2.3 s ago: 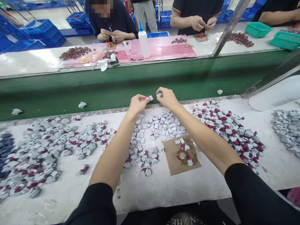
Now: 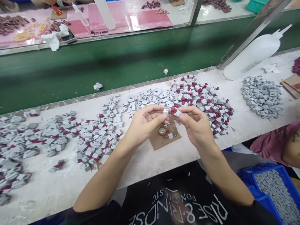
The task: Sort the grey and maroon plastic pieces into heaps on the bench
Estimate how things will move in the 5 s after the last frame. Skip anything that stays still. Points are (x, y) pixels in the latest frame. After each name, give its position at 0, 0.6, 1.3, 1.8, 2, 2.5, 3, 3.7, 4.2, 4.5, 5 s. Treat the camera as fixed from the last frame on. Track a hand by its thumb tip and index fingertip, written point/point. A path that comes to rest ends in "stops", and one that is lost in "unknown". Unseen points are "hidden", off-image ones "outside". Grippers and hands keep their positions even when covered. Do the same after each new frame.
grey and maroon plastic piece: (175, 112) (171, 112) (132, 74) (140, 73) (48, 90) stops
grey and maroon plastic piece: (166, 71) (166, 71) (146, 74) (169, 105) (172, 126) (167, 131) (167, 133) (174, 121) (178, 113) (177, 114) (175, 117)
small flat grey plastic piece: hidden hidden hidden hidden hidden (141, 95) (152, 108) (160, 116) (168, 112) (167, 112) hidden
left hand: (171, 114)/(168, 111) (173, 117)/(170, 112) (133, 78)/(129, 77) (141, 80)/(139, 74) (138, 96)/(140, 93) (145, 99)/(142, 96) (152, 107)/(148, 106) (163, 117)/(160, 113) (172, 114)/(170, 111) (172, 116)/(171, 113) (171, 119)/(172, 118)
right hand: (178, 112)/(179, 111) (172, 115)/(172, 112) (146, 76)/(143, 75) (172, 110)/(172, 109) (176, 128)/(175, 128) (168, 133)/(165, 133) (168, 132)/(164, 134) (173, 121)/(174, 120) (177, 115)/(179, 113) (176, 115)/(177, 112) (172, 120)/(173, 116)

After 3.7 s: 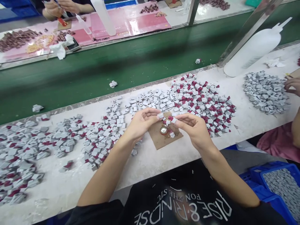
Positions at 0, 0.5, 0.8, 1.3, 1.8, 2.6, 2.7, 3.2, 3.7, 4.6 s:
grey and maroon plastic piece: (173, 119) (176, 111) (175, 112) (172, 115) (166, 89) (135, 72) stops
grey and maroon plastic piece: (198, 61) (198, 61) (198, 61) (198, 61) (198, 61) (170, 79) (171, 90) (184, 114) (175, 133) (165, 132)
small flat grey plastic piece: (160, 116) (168, 112) (167, 112) hidden hidden hidden hidden hidden hidden hidden
small flat grey plastic piece: hidden hidden hidden hidden hidden hidden hidden hidden (152, 114) (152, 127)
left hand: (163, 117)/(161, 113) (172, 113)/(170, 110) (172, 115)/(171, 112) (171, 118)/(172, 117) (163, 95)/(165, 93) (145, 96)/(148, 92) (145, 102)/(151, 96) (151, 102)/(149, 100) (159, 118)/(155, 114) (158, 129)/(155, 125)
right hand: (173, 120)/(174, 119) (177, 114)/(179, 112) (176, 114)/(177, 111) (172, 118)/(173, 115) (169, 95)/(166, 91) (170, 88)/(171, 86) (174, 99)/(178, 95) (182, 114)/(182, 110) (174, 132)/(175, 125) (170, 131)/(168, 128)

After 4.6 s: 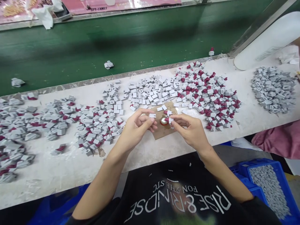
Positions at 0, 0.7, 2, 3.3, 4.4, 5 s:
grey and maroon plastic piece: (169, 120) (169, 121) (173, 104) (54, 50) stops
grey and maroon plastic piece: (211, 52) (211, 52) (211, 52) (178, 92) (173, 120) (169, 120)
small flat grey plastic piece: hidden hidden hidden hidden (164, 88) (152, 105)
left hand: (158, 118)/(155, 114) (159, 114)/(156, 111) (174, 107)/(173, 107) (178, 94)/(177, 95) (167, 93)/(165, 87) (162, 108)/(154, 105)
right hand: (170, 122)/(168, 119) (171, 122)/(168, 120) (174, 108)/(170, 105) (180, 88)/(180, 92) (176, 123)/(173, 122) (171, 122)/(167, 122)

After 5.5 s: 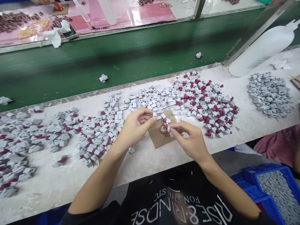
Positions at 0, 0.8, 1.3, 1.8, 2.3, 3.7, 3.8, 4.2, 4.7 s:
grey and maroon plastic piece: (168, 128) (175, 113) (167, 102) (151, 70) (148, 64) (34, 84) stops
grey and maroon plastic piece: (199, 56) (199, 56) (199, 56) (172, 59) (169, 56) (169, 129) (169, 129) (168, 127) (180, 114)
small flat grey plastic piece: (155, 115) (168, 111) hidden hidden hidden hidden hidden hidden hidden
small flat grey plastic piece: hidden hidden hidden hidden hidden hidden hidden (163, 94) (164, 109)
left hand: (160, 118)/(155, 116) (175, 115)/(171, 112) (171, 107)/(168, 103) (152, 76)/(149, 74) (158, 63)/(158, 58) (172, 93)/(173, 93) (172, 94)/(173, 94) (166, 97)/(167, 94) (171, 112)/(167, 108)
right hand: (171, 129)/(168, 129) (179, 114)/(178, 112) (171, 104)/(168, 102) (170, 65)/(169, 55) (164, 61)/(171, 61) (172, 131)/(168, 132) (170, 132)/(166, 133) (170, 130)/(166, 132) (182, 117)/(181, 115)

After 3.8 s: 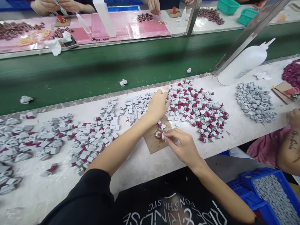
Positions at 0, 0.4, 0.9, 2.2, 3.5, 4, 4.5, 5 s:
grey and maroon plastic piece: (162, 134) (161, 133) (170, 121) (153, 115) (132, 75) stops
grey and maroon plastic piece: (189, 70) (189, 70) (189, 70) (189, 70) (168, 102) (168, 129) (162, 137) (159, 135)
small flat grey plastic piece: hidden (158, 102) (158, 115) hidden hidden hidden hidden hidden
left hand: (167, 101)/(168, 101) (161, 104)/(162, 101) (164, 119)/(161, 115) (164, 123)/(164, 120) (168, 100)/(170, 98) (161, 112)/(163, 111) (163, 110)/(167, 111) (162, 113)/(164, 111)
right hand: (165, 137)/(161, 138) (165, 135)/(161, 138) (175, 123)/(175, 121) (164, 123)/(165, 120) (170, 107)/(173, 104) (171, 131)/(169, 131) (166, 139)/(162, 139) (165, 137)/(159, 137)

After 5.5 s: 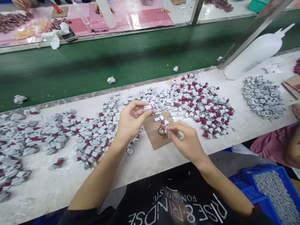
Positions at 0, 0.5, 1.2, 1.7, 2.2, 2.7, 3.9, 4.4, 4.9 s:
grey and maroon plastic piece: (165, 129) (175, 115) (170, 118) (145, 80) (142, 72) (134, 72) stops
grey and maroon plastic piece: (176, 69) (176, 69) (176, 69) (176, 69) (151, 61) (175, 122) (164, 132) (161, 132) (164, 130)
small flat grey plastic piece: (148, 107) (165, 110) (166, 116) hidden hidden hidden hidden hidden hidden
small flat grey plastic piece: hidden hidden hidden hidden hidden hidden (152, 110) (145, 117) (153, 118)
left hand: (154, 110)/(149, 106) (170, 116)/(164, 110) (174, 122)/(170, 117) (149, 85)/(144, 83) (141, 76)/(139, 75) (154, 106)/(157, 102) (156, 112)/(156, 110) (153, 119)/(150, 114) (159, 121)/(156, 120)
right hand: (167, 130)/(163, 131) (179, 116)/(178, 113) (172, 120)/(172, 117) (151, 81)/(149, 79) (155, 74)/(150, 70) (178, 127)/(176, 123) (172, 133)/(164, 132) (168, 131)/(159, 132) (170, 129)/(163, 129)

